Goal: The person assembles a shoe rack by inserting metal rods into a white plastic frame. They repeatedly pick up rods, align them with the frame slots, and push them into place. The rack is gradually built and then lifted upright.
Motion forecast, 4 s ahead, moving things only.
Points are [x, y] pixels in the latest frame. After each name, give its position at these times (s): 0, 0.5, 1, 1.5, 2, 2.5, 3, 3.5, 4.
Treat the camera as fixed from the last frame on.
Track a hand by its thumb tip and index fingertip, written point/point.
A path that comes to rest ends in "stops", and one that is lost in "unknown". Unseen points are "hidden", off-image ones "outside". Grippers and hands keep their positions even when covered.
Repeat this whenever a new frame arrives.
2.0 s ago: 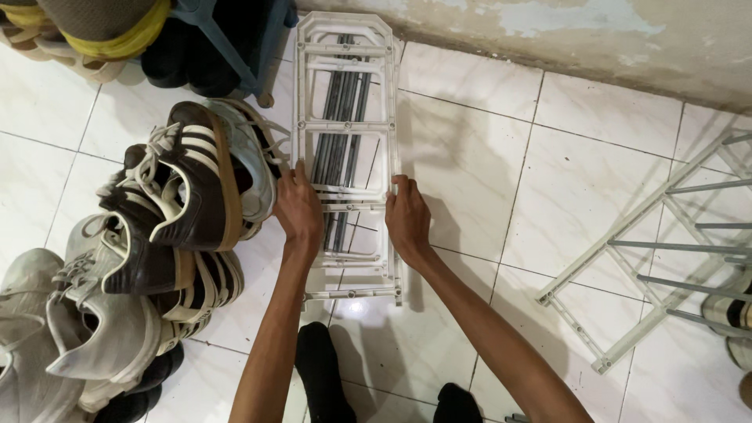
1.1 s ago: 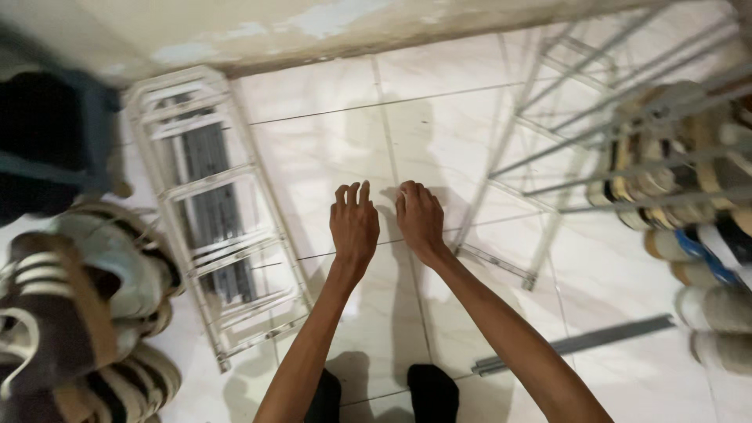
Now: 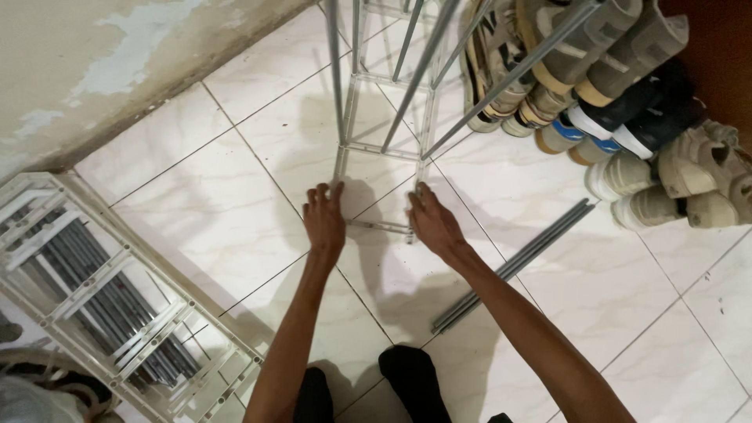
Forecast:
white rack frame with upright rods: [390, 118] [342, 125] [322, 123] [311, 144] [321, 145] [327, 148] [334, 152] stops
bundle of grey metal rods: [512, 266] [512, 266] [512, 266] [512, 266] [512, 266] [512, 266] [512, 266] [516, 254] [517, 240]
left hand: [328, 209]/[338, 184] [319, 213]/[296, 191] [314, 238]/[313, 217] [261, 249]/[266, 231] [258, 245]/[259, 230] [329, 227]/[327, 214] [450, 242]/[451, 227] [511, 285]/[513, 257] [493, 270]/[504, 249]
right hand: [407, 212]/[410, 192] [350, 239]/[345, 220] [376, 174]/[369, 151] [348, 192]/[339, 173] [358, 193]/[345, 185] [379, 194]/[377, 185] [497, 208]/[503, 202] [534, 242]/[556, 233] [517, 239]/[540, 226]

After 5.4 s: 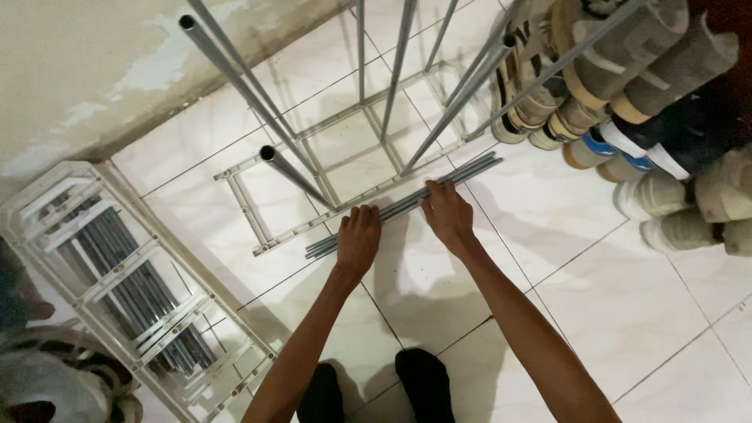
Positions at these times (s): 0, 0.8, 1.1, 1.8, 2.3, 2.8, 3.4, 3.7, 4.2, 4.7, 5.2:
white rack frame with upright rods: [350, 155] [350, 155] [350, 155] [350, 155] [350, 155] [350, 155] [350, 155] [350, 155] [332, 157] [335, 160] [332, 153]
grey metal rod: hidden [401, 200] [417, 189] [336, 239] [196, 247] [115, 203] [141, 138] [139, 102] [99, 85] [77, 82] [71, 99]
left hand: [376, 225]/[372, 209] [360, 224]/[363, 218] [355, 222]/[357, 215] [336, 237]/[329, 229] [261, 245]/[250, 238] [209, 236]/[199, 225] [173, 215]/[156, 201] [187, 211]/[154, 189] [212, 205]/[173, 177] [219, 212]/[183, 185] [225, 209]/[188, 179]
right hand: [423, 202]/[428, 183] [424, 178]/[442, 175] [431, 171]/[443, 172] [333, 227]/[339, 221] [228, 255]/[228, 240] [228, 238]/[209, 211] [185, 193]/[184, 186] [168, 173]/[169, 166] [158, 169]/[160, 162] [161, 177]/[163, 168] [165, 175]/[167, 166]

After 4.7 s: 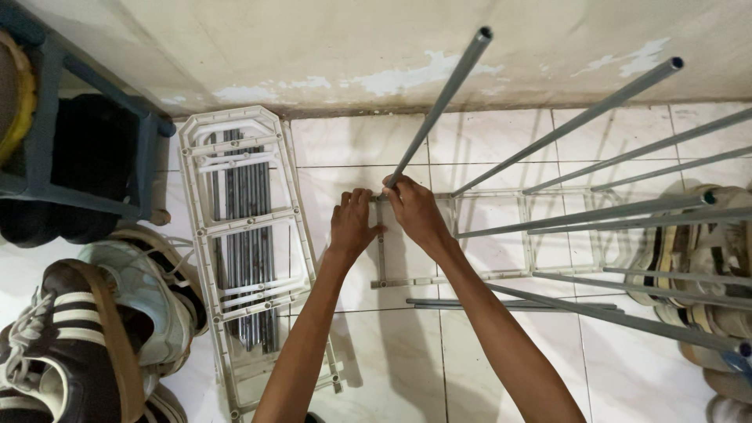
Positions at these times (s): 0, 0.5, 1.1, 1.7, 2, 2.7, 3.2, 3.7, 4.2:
grey metal rod: [435, 112] [415, 118] [468, 123] [481, 116] [436, 114] [400, 136] [395, 132] [404, 148] [404, 148]
left hand: [383, 231]/[371, 195] [387, 231]/[378, 192] [388, 231]/[376, 191] [387, 229]/[377, 193] [386, 229]/[376, 193] [386, 229]/[376, 196] [385, 230]/[376, 197] [390, 233]/[378, 199] [445, 247]/[434, 241]
right hand: [385, 189]/[387, 182] [387, 189]/[389, 181] [390, 181]/[394, 176] [392, 186]/[398, 181] [385, 187]/[389, 182] [382, 192]/[387, 186] [385, 196]/[390, 183] [407, 215]/[414, 208] [449, 297]/[454, 295]

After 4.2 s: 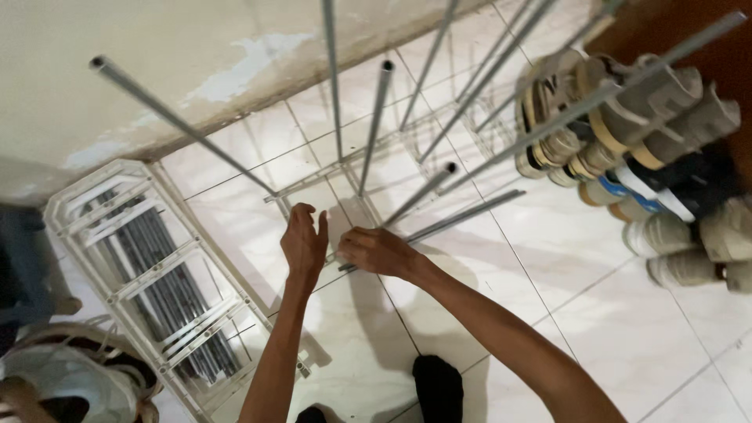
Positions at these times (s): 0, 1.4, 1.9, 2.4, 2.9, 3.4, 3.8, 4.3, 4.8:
grey metal rod: hidden [444, 227] [454, 225] [473, 205] [442, 207] [367, 199] [288, 223] [229, 243] [205, 268]
left hand: [324, 213]/[311, 213] [422, 243]/[424, 233] [432, 241]/[434, 233] [422, 239]/[425, 230] [388, 244]/[384, 238] [329, 247]/[322, 242] [245, 256]/[244, 242] [186, 275]/[185, 256] [184, 291]/[189, 268]
right hand: [342, 256]/[347, 252] [466, 231]/[469, 220] [466, 226]/[471, 228] [449, 215]/[448, 231] [403, 230]/[405, 231] [332, 246]/[335, 241] [289, 233]/[316, 242] [278, 235]/[292, 221] [283, 241]/[293, 232]

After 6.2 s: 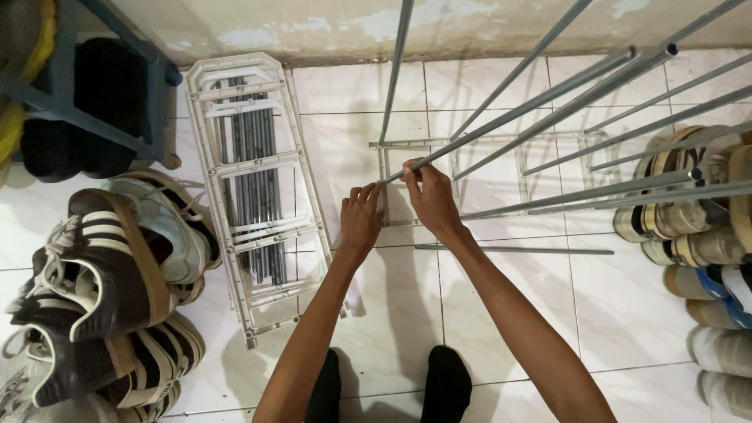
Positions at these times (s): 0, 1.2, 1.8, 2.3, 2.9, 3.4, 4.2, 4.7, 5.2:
grey metal rod: [493, 123] [397, 126] [414, 125] [409, 123] [397, 125] [417, 122] [407, 115] [405, 116] [413, 109]
left hand: [380, 213]/[377, 182] [383, 187]/[381, 179] stops
right hand: [405, 169]/[405, 167] [381, 180]/[387, 175] [383, 175]/[390, 175] [381, 176]/[381, 163] [385, 172]/[382, 165] [386, 169]/[388, 159] [377, 170]/[376, 140] [381, 169]/[382, 167] [383, 166]/[386, 160]

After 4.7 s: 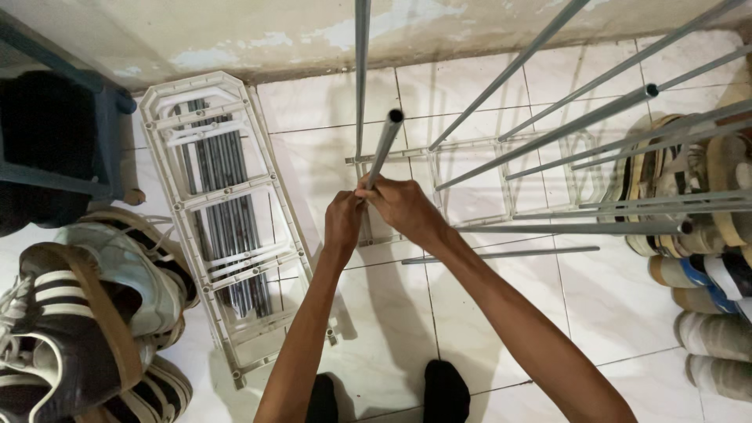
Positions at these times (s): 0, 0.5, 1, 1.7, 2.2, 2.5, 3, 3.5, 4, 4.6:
grey metal rod: [381, 154] [390, 146] [380, 138] stops
grey metal rod: [501, 254] [501, 254] [501, 254] [501, 254] [510, 253] [542, 250] [599, 216] [456, 216] [457, 180] [443, 191]
left hand: [364, 202]/[364, 198] [365, 202]/[364, 197] [361, 201]/[363, 192] [426, 244]/[424, 243] [456, 263]/[459, 255] [478, 256]/[481, 251] [480, 251]/[483, 243] [423, 237]/[425, 228] [372, 244]/[369, 231] [370, 242]/[368, 235]
right hand: [360, 194]/[362, 190] [363, 190]/[366, 182] [370, 201]/[382, 178] [454, 243]/[461, 249] [508, 257]/[508, 263] [537, 250]/[541, 260] [537, 239]/[535, 238] [435, 244]/[443, 238] [398, 234]/[403, 230] [389, 240]/[393, 234]

